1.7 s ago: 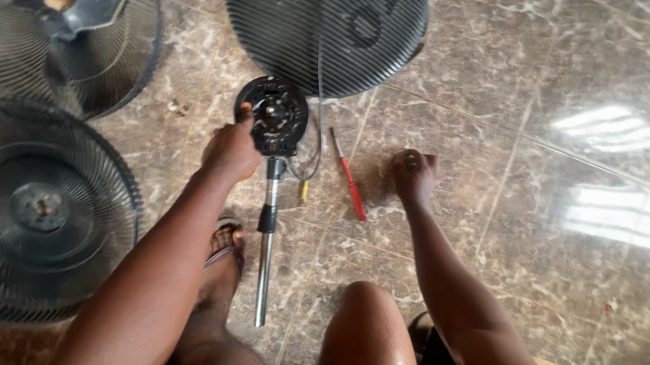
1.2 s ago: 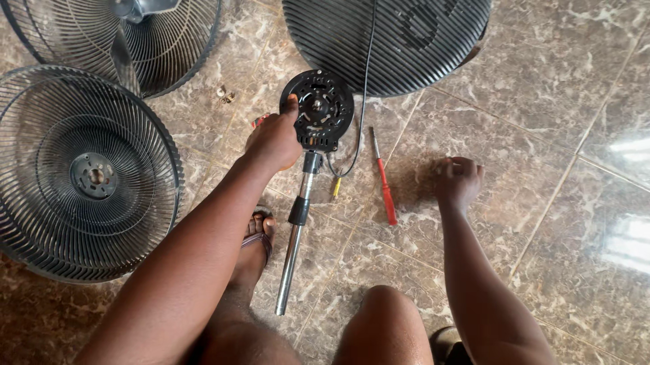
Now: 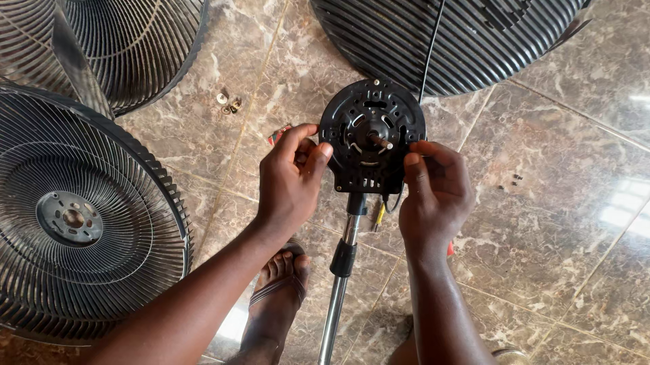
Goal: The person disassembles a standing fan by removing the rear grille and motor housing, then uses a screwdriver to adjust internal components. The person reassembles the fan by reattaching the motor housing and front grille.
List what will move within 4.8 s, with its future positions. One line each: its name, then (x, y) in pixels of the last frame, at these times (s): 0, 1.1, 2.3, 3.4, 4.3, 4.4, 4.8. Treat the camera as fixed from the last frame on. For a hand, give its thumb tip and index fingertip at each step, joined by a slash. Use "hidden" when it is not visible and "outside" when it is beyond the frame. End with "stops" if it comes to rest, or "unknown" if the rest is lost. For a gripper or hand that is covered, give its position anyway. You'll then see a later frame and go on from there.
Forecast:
black wire rear fan grille: (71, 218) (71, 218) (71, 218) (48, 252) (363, 165) (404, 167) (404, 153)
left hand: (328, 149)/(319, 130) (321, 135)/(317, 126) (328, 138)/(319, 133) (46, 161)/(31, 154) (87, 167)/(89, 148) (153, 149)/(142, 119) (200, 128)/(198, 111)
right hand: (414, 155)/(420, 147) (415, 146)/(420, 140) (417, 140)/(419, 143) (145, 250)/(158, 214) (638, 240)/(624, 190) outside (616, 213)/(612, 180)

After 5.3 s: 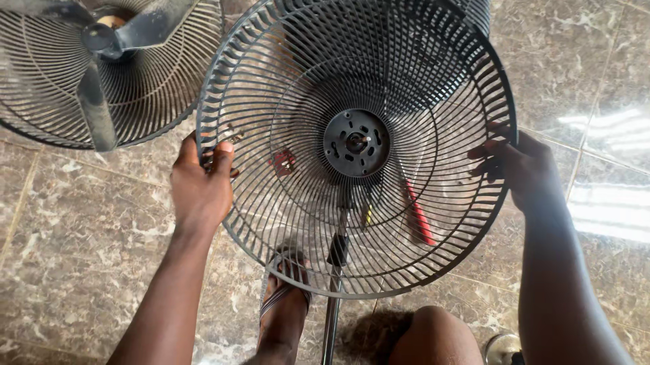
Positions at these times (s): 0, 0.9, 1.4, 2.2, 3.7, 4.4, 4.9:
black wire rear fan grille: (355, 143) (348, 141) (346, 148) (351, 139) (362, 132) (361, 126) (365, 132)
left hand: (228, 144)/(217, 136) (236, 151)/(205, 140) (178, 136)/(184, 140) (335, 169)/(317, 138) (355, 174)/(337, 154) (356, 168)/(336, 151) (315, 145)/(295, 127)
right hand: (495, 144)/(489, 130) (481, 134)/(478, 130) (504, 123)/(523, 110) (363, 180)/(365, 159) (402, 152)/(412, 127) (403, 152)/(413, 123) (423, 153)/(436, 130)

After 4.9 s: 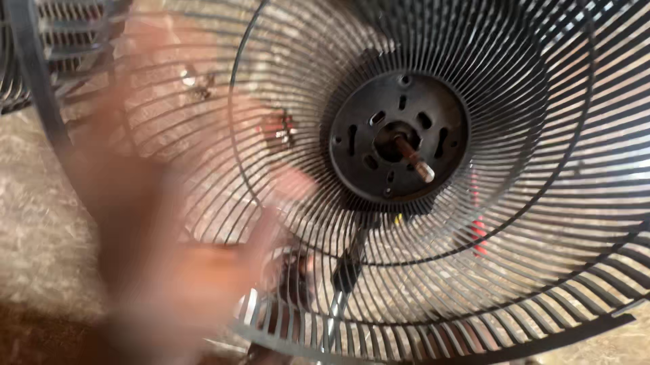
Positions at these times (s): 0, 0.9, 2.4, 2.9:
black wire rear fan grille: (398, 138) outside (438, 157) (425, 189)
left hand: (297, 209)/(256, 159) outside/(474, 289) (156, 209)/(148, 149) (176, 208)/(174, 183)
right hand: (502, 213)/(541, 174) (426, 245)/(438, 217) outside outside/(648, 217)

